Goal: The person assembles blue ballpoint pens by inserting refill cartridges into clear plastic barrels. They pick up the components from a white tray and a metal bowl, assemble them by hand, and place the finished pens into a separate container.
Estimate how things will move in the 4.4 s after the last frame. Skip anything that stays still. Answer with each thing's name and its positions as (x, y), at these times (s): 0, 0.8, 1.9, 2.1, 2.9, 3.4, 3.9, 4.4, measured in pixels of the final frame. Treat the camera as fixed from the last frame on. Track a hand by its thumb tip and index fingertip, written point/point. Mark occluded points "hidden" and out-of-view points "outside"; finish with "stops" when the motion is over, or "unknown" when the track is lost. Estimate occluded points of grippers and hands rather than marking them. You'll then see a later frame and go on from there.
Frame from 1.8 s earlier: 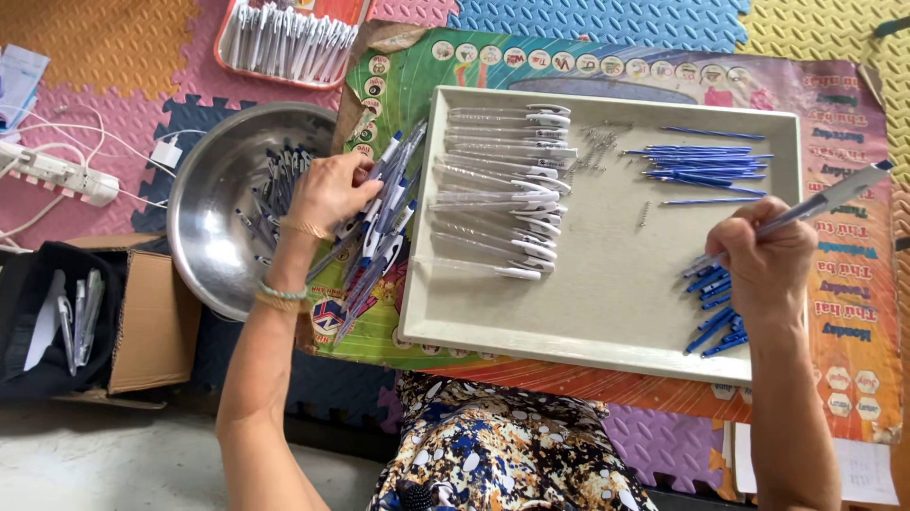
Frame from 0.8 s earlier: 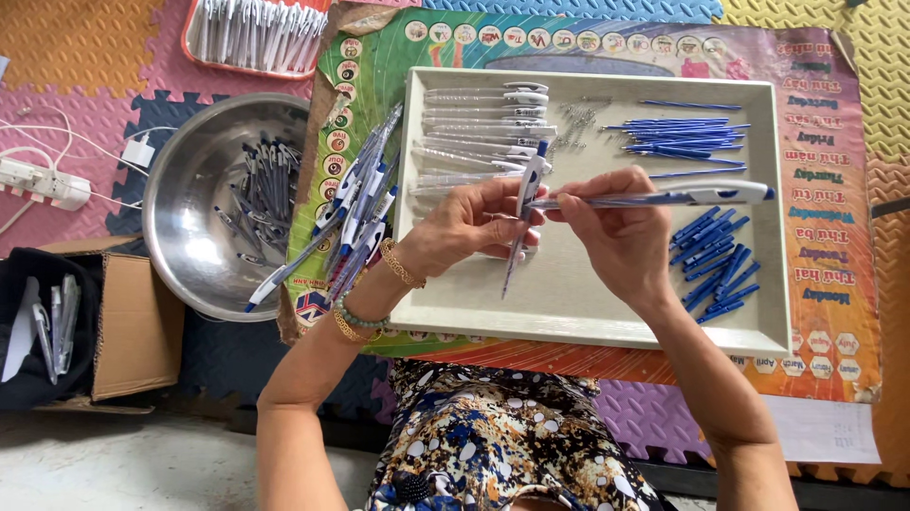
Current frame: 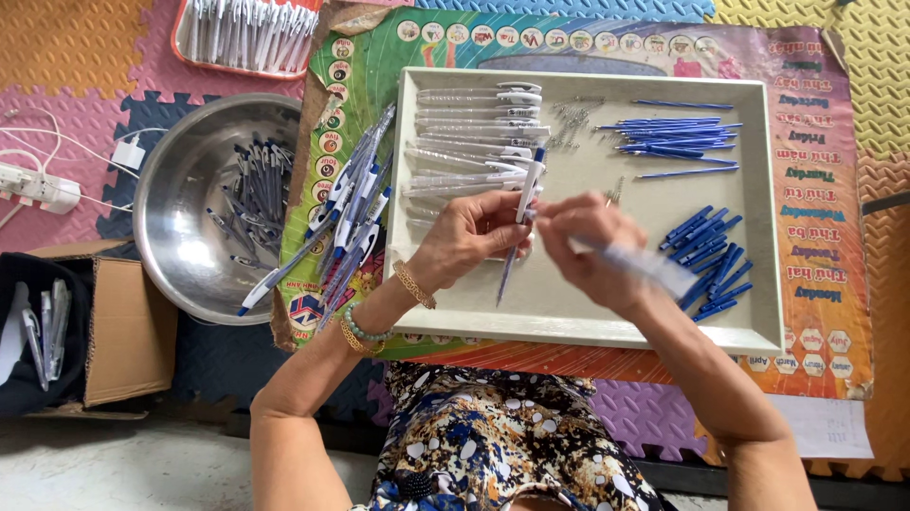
white and blue ballpoint pen: (626, 258) (688, 96) (667, 152) (690, 145) (737, 159) (681, 164) (675, 182) (597, 206)
clear pen barrel with white clip: (520, 226) (519, 248) (518, 168) (479, 176) hidden hidden hidden hidden
clear pen barrel with white clip: hidden hidden hidden hidden hidden hidden (372, 159) (499, 237)
thin blue ink refill: hidden hidden (600, 185) (618, 162) (678, 161) hidden hidden hidden
blue pen plunger: hidden (596, 172) (665, 201) (677, 207) stops
left hand: (528, 231)/(535, 197) (523, 257)/(540, 226) (526, 167)/(532, 174) (464, 176)/(485, 179) (565, 170)/(557, 160) (364, 165)/(354, 144) (376, 160)/(370, 152) (490, 255)/(484, 243)
right hand: (540, 226)/(550, 230) (638, 129)/(618, 166) (622, 180)/(607, 180) (645, 163)/(638, 158) (713, 164)/(709, 148) (680, 170)/(671, 152) (656, 180)/(649, 171) (573, 219)/(525, 213)

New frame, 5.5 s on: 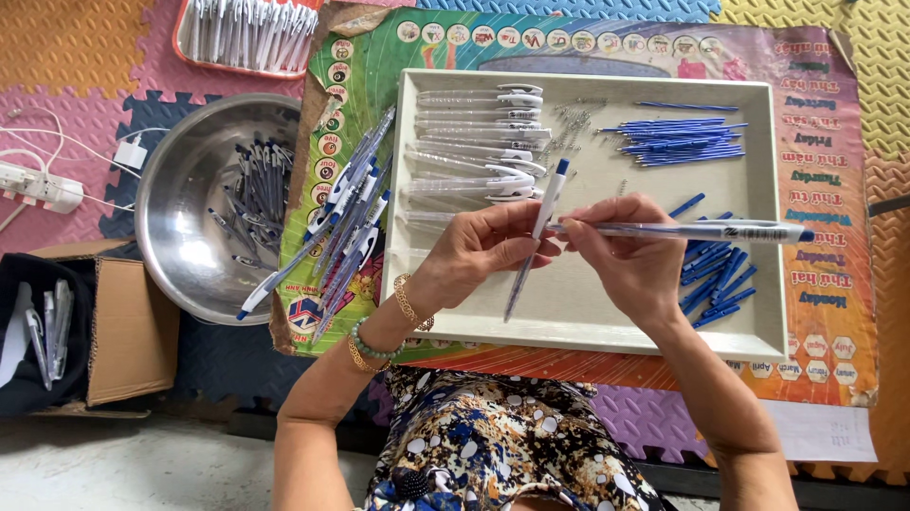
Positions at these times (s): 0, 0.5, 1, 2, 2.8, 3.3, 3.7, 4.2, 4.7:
white and blue ballpoint pen: (680, 230) (680, 240) (666, 256) (756, 206) (813, 111) (812, 113) (842, 112) (684, 116) (669, 116)
clear pen barrel with white clip: (536, 238) (538, 240) (533, 241) (510, 295) (502, 186) (478, 167) hidden hidden hidden
thin blue ink refill: hidden hidden hidden (582, 208) (664, 157) (667, 156) (672, 164) (677, 130) (660, 138)
left hand: (537, 245)/(550, 208) (544, 251)/(552, 209) (538, 247)/(548, 213) (519, 293)/(554, 236) (513, 180)/(514, 183) (473, 163)/(502, 155) (596, 184)/(593, 184) (614, 120)/(606, 132) (607, 141)/(598, 131)
right hand: (564, 226)/(580, 218) (555, 230)/(572, 223) (591, 221)/(583, 233) (738, 219)/(730, 217) (741, 121)/(731, 128) (739, 125)/(729, 131) (753, 127)/(747, 131) (680, 134)/(688, 131) (670, 132)/(676, 128)

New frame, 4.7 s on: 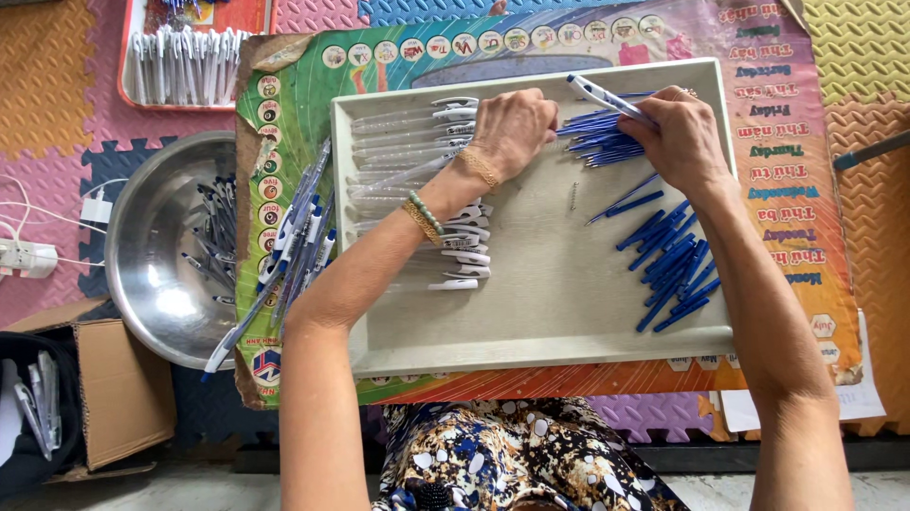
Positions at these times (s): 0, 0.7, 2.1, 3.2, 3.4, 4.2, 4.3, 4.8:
white and blue ballpoint pen: (617, 104) (625, 112) (613, 178) (606, 233) (606, 229) (544, 337) (529, 343) (535, 170)
clear pen barrel with white clip: hidden hidden (297, 247) (460, 267) (463, 266) (465, 261) (466, 256) (475, 293)
left hand: (560, 137)/(548, 128) (534, 137)/(532, 135) (328, 230)/(314, 214) (468, 276)/(474, 236) (470, 276)/(479, 235) (479, 263)/(476, 227) (478, 260)/(477, 226) (490, 300)/(502, 244)
right hand: (621, 121)/(627, 115) (627, 127)/(634, 117) (578, 185)/(550, 216) (517, 237)/(513, 238) (492, 253)/(507, 234) (477, 268)/(479, 276) (472, 271)/(472, 281) (495, 207)/(503, 229)

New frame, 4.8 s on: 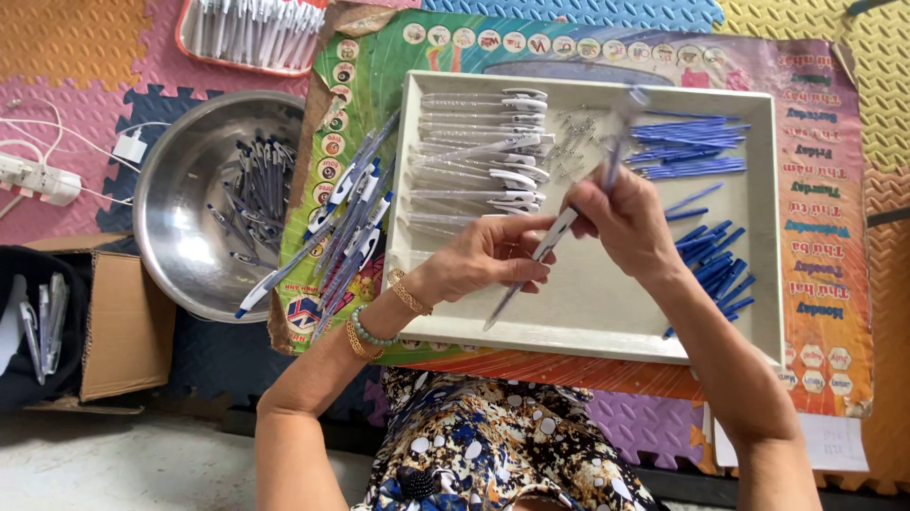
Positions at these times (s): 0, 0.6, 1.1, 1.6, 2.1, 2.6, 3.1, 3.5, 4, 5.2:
white and blue ballpoint pen: (616, 153) (759, 172) (667, 138) (761, 120) (746, 124) (728, 138) (526, 166) (581, 149) (663, 127) (518, 235)
clear pen barrel with white clip: (532, 264) (522, 289) (538, 248) (484, 148) hidden hidden hidden hidden hidden hidden
clear pen barrel with white clip: hidden hidden hidden hidden hidden hidden hidden hidden (352, 169) (470, 192)
thin blue ink refill: hidden (581, 229) (601, 200) (641, 155) (635, 169) hidden hidden hidden hidden hidden
left hand: (546, 273)/(563, 223) (538, 291)/(575, 228) (545, 259)/(575, 204) (498, 149)/(503, 164) (571, 191)/(577, 172) (466, 121)/(462, 87) (475, 117)/(496, 102) (474, 113)/(494, 100) (343, 201)/(340, 177) (484, 207)/(484, 159)
right hand: (570, 183)/(570, 207) (724, 190)/(707, 209) (635, 174)/(623, 180) (712, 137)/(707, 152) (698, 148)/(694, 161) (706, 160)/(712, 168) (540, 183)/(541, 167) (592, 167)/(590, 153) (643, 155)/(627, 186) (505, 238)/(501, 240)

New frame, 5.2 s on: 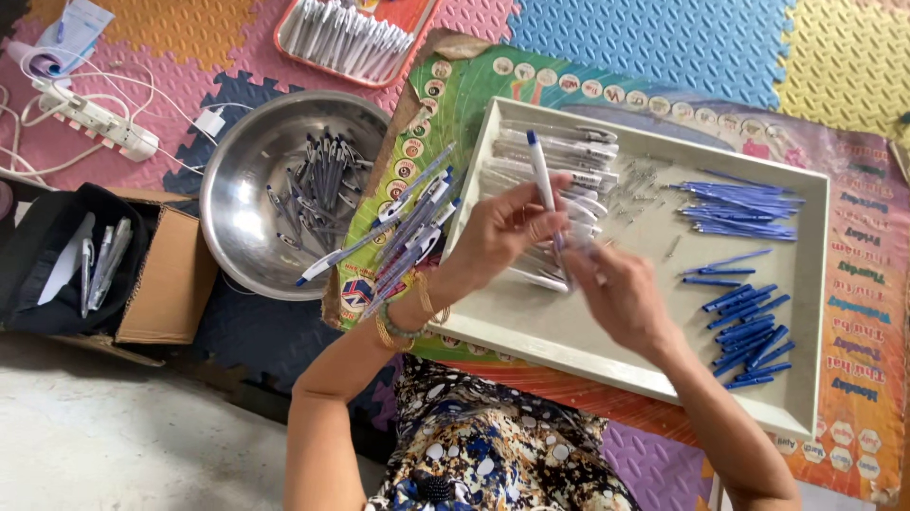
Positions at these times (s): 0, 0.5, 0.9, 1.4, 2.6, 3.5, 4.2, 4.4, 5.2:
white and blue ballpoint pen: (583, 253) (742, 229) (736, 224) (619, 316) (809, 223) (690, 217) (679, 227) (729, 219) (662, 236)
clear pen barrel with white clip: (547, 206) (567, 210) (585, 221) (579, 224) (582, 277) (622, 201) (641, 200) (625, 221) (619, 218)
left hand: (559, 220)/(566, 179) (575, 216)/(589, 185) (592, 233)/(602, 199) (587, 229)/(594, 201) (592, 280)/(630, 230) (638, 195)/(637, 209) (652, 203)/(649, 213) (626, 227)/(619, 243) (623, 223)/(617, 234)
right hand: (571, 253)/(565, 255) (633, 219)/(653, 211) (626, 210)/(647, 204) (594, 239)/(593, 247) (780, 232)/(787, 228) (672, 212)/(651, 212) (666, 221)/(649, 222) (703, 210)/(679, 207) (637, 258)/(627, 258)

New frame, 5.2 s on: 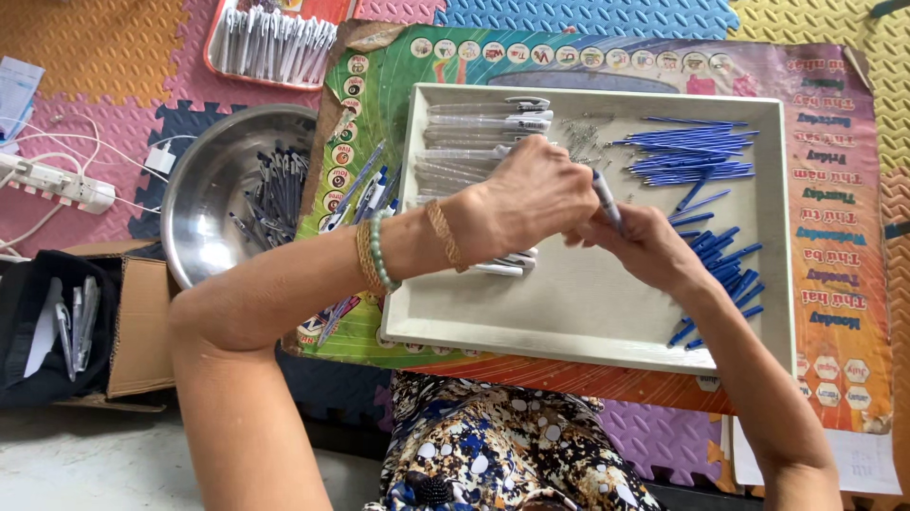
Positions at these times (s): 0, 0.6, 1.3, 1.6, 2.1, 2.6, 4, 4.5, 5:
white and blue ballpoint pen: (607, 202) (672, 175) (602, 235) (621, 229) (629, 209) (693, 234) (656, 212) (620, 229) (697, 187)
clear pen barrel with white clip: (557, 192) (548, 234) (512, 170) (464, 196) (459, 234) (531, 206) (454, 271) (472, 259) hidden
thin blue ink refill: hidden hidden (579, 247) (607, 236) hidden hidden (644, 213) (606, 229) (689, 187)
left hand: (562, 196)/(559, 209) (581, 232)/(587, 218) (524, 171)/(537, 154) (470, 196)/(473, 187) (454, 240)/(442, 229) (556, 222)/(559, 203) (435, 270)/(430, 264) (474, 267)/(469, 232) (582, 202)/(565, 201)
right hand: (586, 228)/(576, 230) (632, 193)/(614, 170) (582, 253)/(565, 241) (603, 244)/(595, 238) (630, 219)/(636, 213) (698, 242)/(686, 225) (654, 219)/(648, 200) (614, 235)/(602, 225) (688, 195)/(710, 206)

